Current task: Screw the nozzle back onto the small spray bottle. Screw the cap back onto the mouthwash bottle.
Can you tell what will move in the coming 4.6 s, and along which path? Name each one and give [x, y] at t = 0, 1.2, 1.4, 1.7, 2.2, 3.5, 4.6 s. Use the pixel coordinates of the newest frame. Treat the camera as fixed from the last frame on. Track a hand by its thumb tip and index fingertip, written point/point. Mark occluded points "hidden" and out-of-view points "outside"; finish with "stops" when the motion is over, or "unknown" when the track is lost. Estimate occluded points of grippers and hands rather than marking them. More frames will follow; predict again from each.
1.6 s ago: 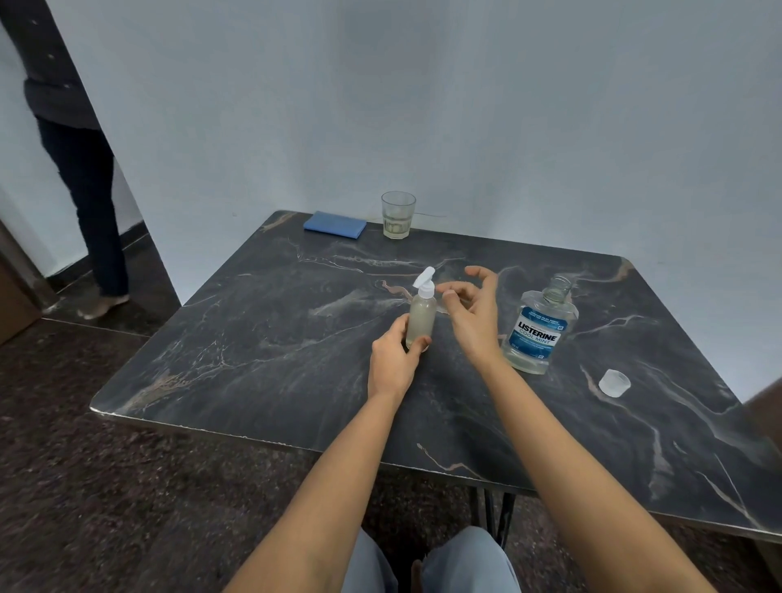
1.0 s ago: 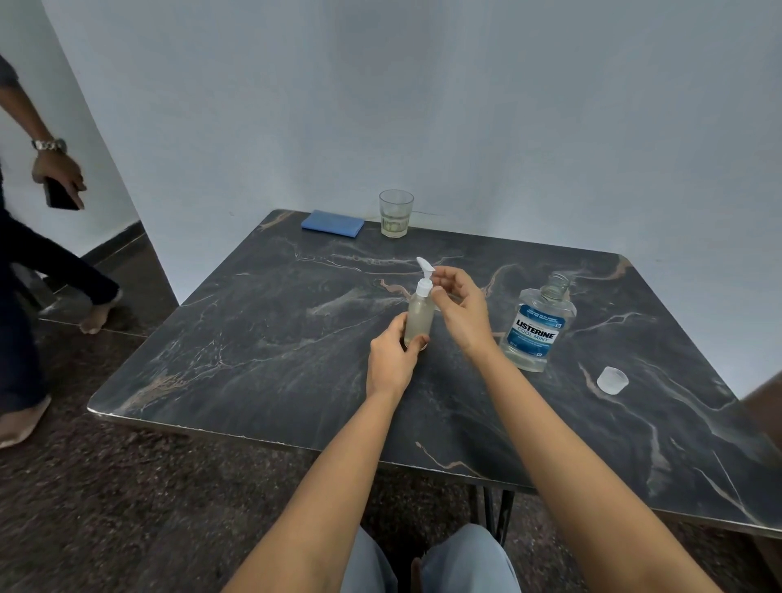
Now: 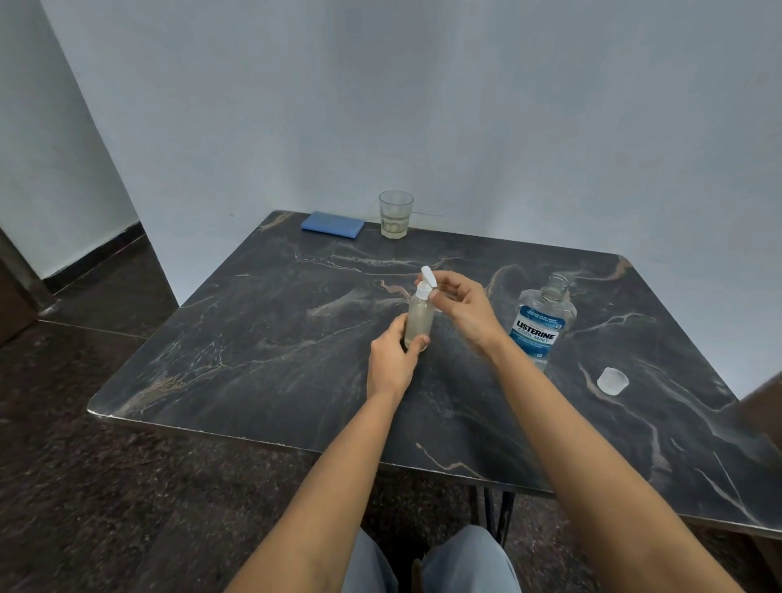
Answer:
translucent mouthwash cap: [612, 381] [612, 381] [612, 381] [612, 381] [612, 381] [615, 378] [573, 274]
left hand: [426, 336]/[415, 316] [427, 337]/[416, 316] [426, 337]/[415, 317] [425, 338]/[414, 320] [425, 337]/[416, 321] [532, 349]/[501, 309] [547, 329]/[528, 302]
right hand: [429, 295]/[420, 278] [422, 293]/[413, 282] [424, 291]/[416, 282] [431, 288]/[422, 282] [418, 289]/[422, 283] [602, 378]/[620, 363] [574, 298]/[552, 273]

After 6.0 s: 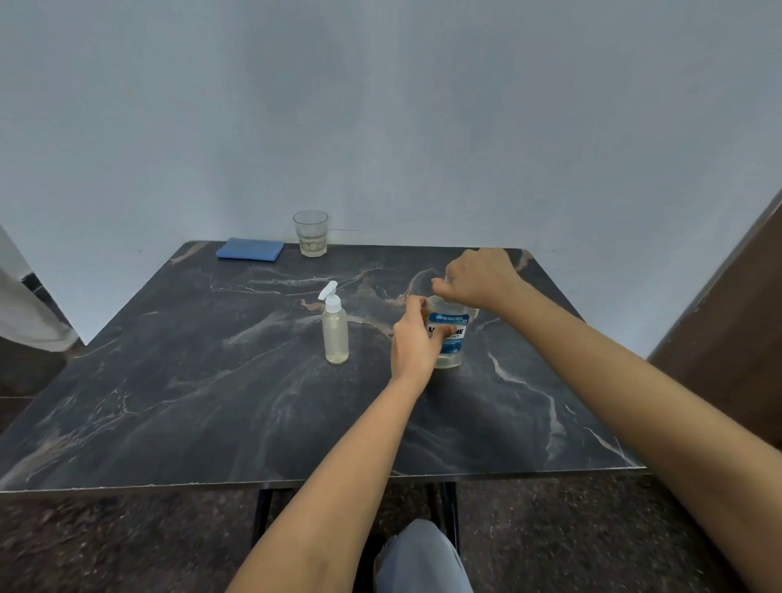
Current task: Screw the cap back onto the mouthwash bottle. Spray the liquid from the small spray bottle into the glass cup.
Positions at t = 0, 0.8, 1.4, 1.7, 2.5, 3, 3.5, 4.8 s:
white pump nozzle: [330, 295] [330, 295] [330, 295] [330, 295] [330, 295] [330, 295] [330, 295] [296, 313]
clear glass cup: [312, 234] [312, 234] [312, 234] [312, 234] [295, 243] [262, 306] [256, 344] [270, 342]
left hand: [445, 325]/[428, 306] [342, 339]/[332, 342] [311, 271]/[288, 270] [330, 246]/[293, 237] [310, 249]/[287, 246] [283, 315]/[246, 301] [280, 359]/[247, 338] [291, 359]/[260, 330]
right hand: [436, 274]/[469, 287] [396, 303]/[394, 303] [350, 291]/[359, 281] [345, 281]/[358, 270] [349, 283]/[357, 275] [352, 306]/[352, 278] [319, 333]/[332, 293] [308, 339]/[289, 300]

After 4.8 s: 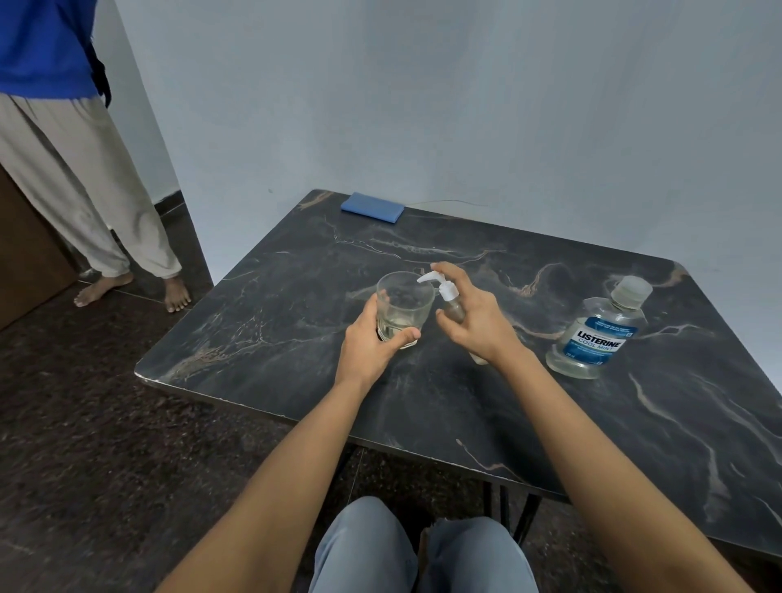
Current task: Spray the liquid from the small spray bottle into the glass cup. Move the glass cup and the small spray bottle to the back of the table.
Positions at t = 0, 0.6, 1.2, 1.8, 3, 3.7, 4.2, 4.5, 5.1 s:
small clear spray bottle: [459, 318] [457, 319] [457, 321] [456, 321] [478, 328] [500, 243] [500, 217] stops
white pump nozzle: [440, 284] [439, 286] [440, 290] [440, 288] [491, 284] [514, 199] [509, 182] stops
clear glass cup: [403, 307] [402, 307] [402, 306] [403, 307] [403, 305] [433, 228] [444, 202] stops
left hand: [422, 330]/[392, 292] [421, 330]/[393, 295] [422, 331]/[393, 295] [421, 330]/[393, 294] [427, 333]/[386, 292] [448, 247]/[419, 223] [453, 217]/[429, 198] [455, 214]/[431, 200] [456, 232]/[428, 218]
right hand: [442, 313]/[434, 268] [442, 315]/[432, 270] [442, 316]/[434, 279] [440, 315]/[432, 277] [446, 319]/[487, 287] [483, 246]/[509, 224] [489, 223]/[506, 208] [490, 221]/[508, 207] [487, 246]/[507, 231]

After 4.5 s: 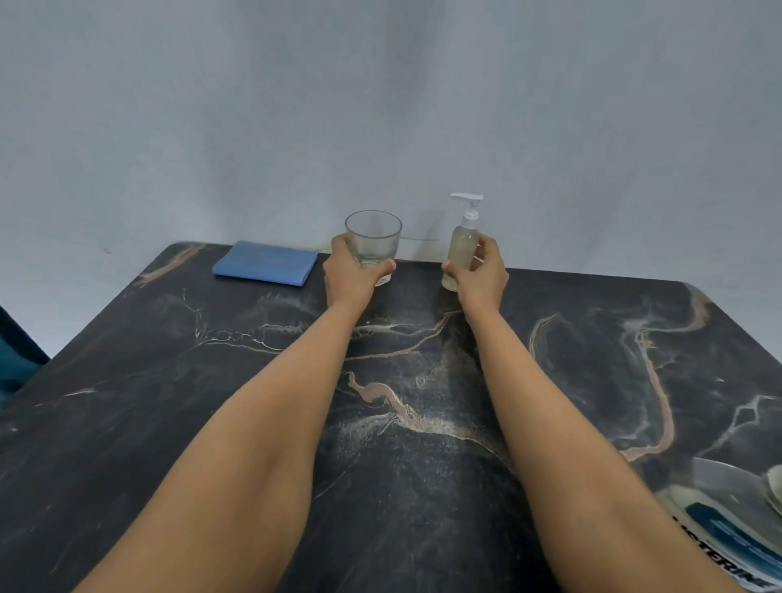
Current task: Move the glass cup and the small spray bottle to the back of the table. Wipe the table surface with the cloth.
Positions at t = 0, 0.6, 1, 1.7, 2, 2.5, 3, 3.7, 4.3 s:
translucent mouthwash cap: [776, 487] [776, 487] [776, 487] [736, 415] [690, 337] [609, 216] [583, 199] [590, 196] [590, 196]
Listerine mouthwash bottle: [723, 528] [723, 528] [723, 528] [688, 498] [666, 425] [588, 269] [567, 247] stops
left hand: [394, 262]/[355, 242] [398, 308]/[349, 285] [459, 476]/[431, 451] [455, 486]/[429, 461] [436, 432]/[415, 416] [443, 317]/[424, 307] [456, 305]/[439, 296] [257, 344]/[240, 337] [246, 350]/[237, 357]
right hand: [447, 266]/[469, 241] [454, 326]/[481, 293] [545, 573]/[579, 520] [605, 513]/[721, 495] [599, 441]/[708, 393] [549, 278]/[605, 265] [530, 266]/[576, 255] [360, 280]/[356, 250] [296, 276]/[289, 272]

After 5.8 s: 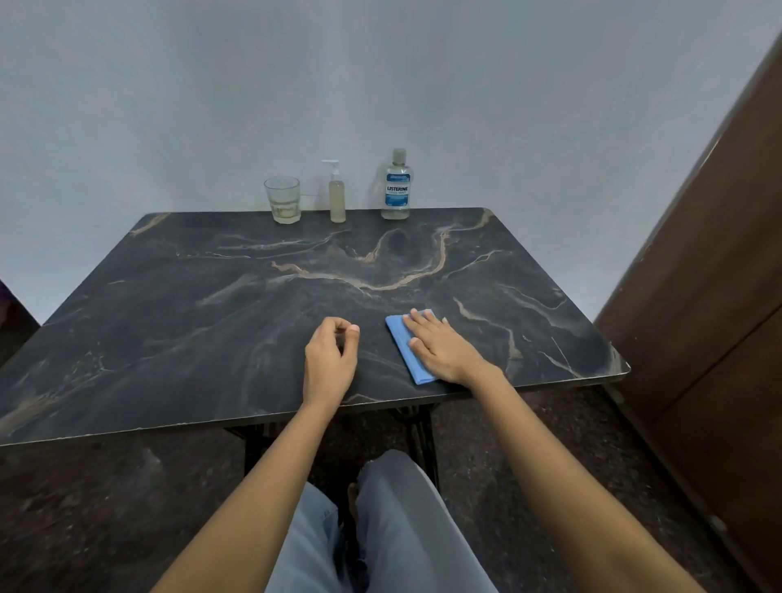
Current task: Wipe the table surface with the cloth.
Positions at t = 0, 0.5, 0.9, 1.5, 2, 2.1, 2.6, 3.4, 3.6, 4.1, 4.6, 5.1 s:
folded blue cloth: [413, 347] [420, 332] [450, 327] [476, 329] [520, 317] [466, 332] [516, 299] [484, 281] [421, 289] [435, 364] [466, 290] [334, 297]
left hand: [350, 325]/[350, 331] [347, 319]/[348, 328] [360, 324]/[360, 326] [418, 332]/[406, 320] [416, 328]/[406, 323] [415, 329]/[405, 323] [411, 327]/[406, 325] [406, 323]/[404, 327] [405, 322]/[402, 324] [323, 311]/[320, 313] [245, 326]/[239, 326] [241, 323]/[241, 325]
right hand: [411, 336]/[406, 315] [417, 322]/[414, 300] [442, 320]/[440, 299] [462, 323]/[468, 303] [497, 311]/[506, 294] [457, 327]/[460, 304] [496, 292]/[504, 278] [467, 276]/[472, 262] [409, 289]/[407, 271] [431, 364]/[415, 337] [451, 284]/[455, 269] [318, 294]/[318, 275]

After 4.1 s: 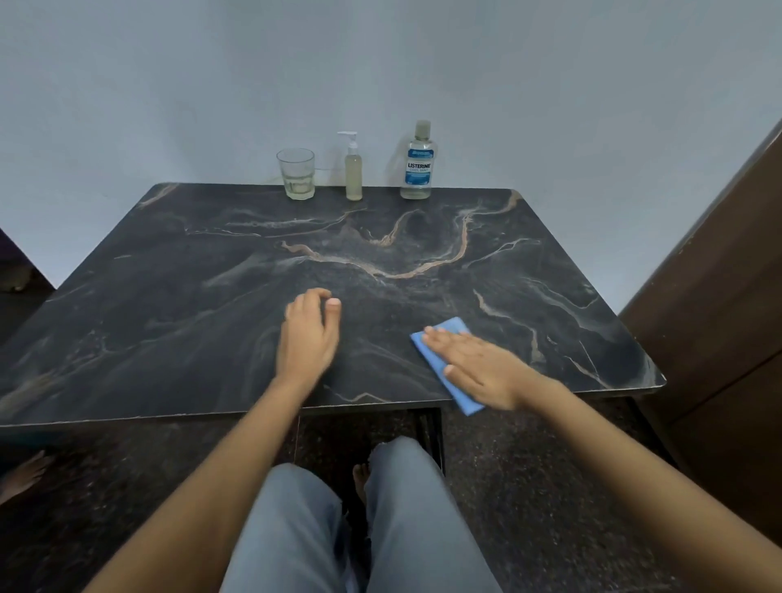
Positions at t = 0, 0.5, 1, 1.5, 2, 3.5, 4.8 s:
folded blue cloth: [450, 363] [488, 282] [344, 281] [320, 360] [409, 266] [361, 263] [291, 294]
left hand: [333, 302]/[329, 302] [251, 311]/[246, 310] [247, 308]/[248, 309] [232, 305]/[227, 312] [201, 309]/[196, 313] [92, 327]/[91, 334] [24, 342]/[37, 347]
right hand: [446, 365]/[430, 333] [472, 275]/[477, 258] [329, 279]/[330, 258] [315, 363]/[304, 331] [394, 263]/[401, 246] [339, 260]/[347, 243] [275, 293]/[276, 270]

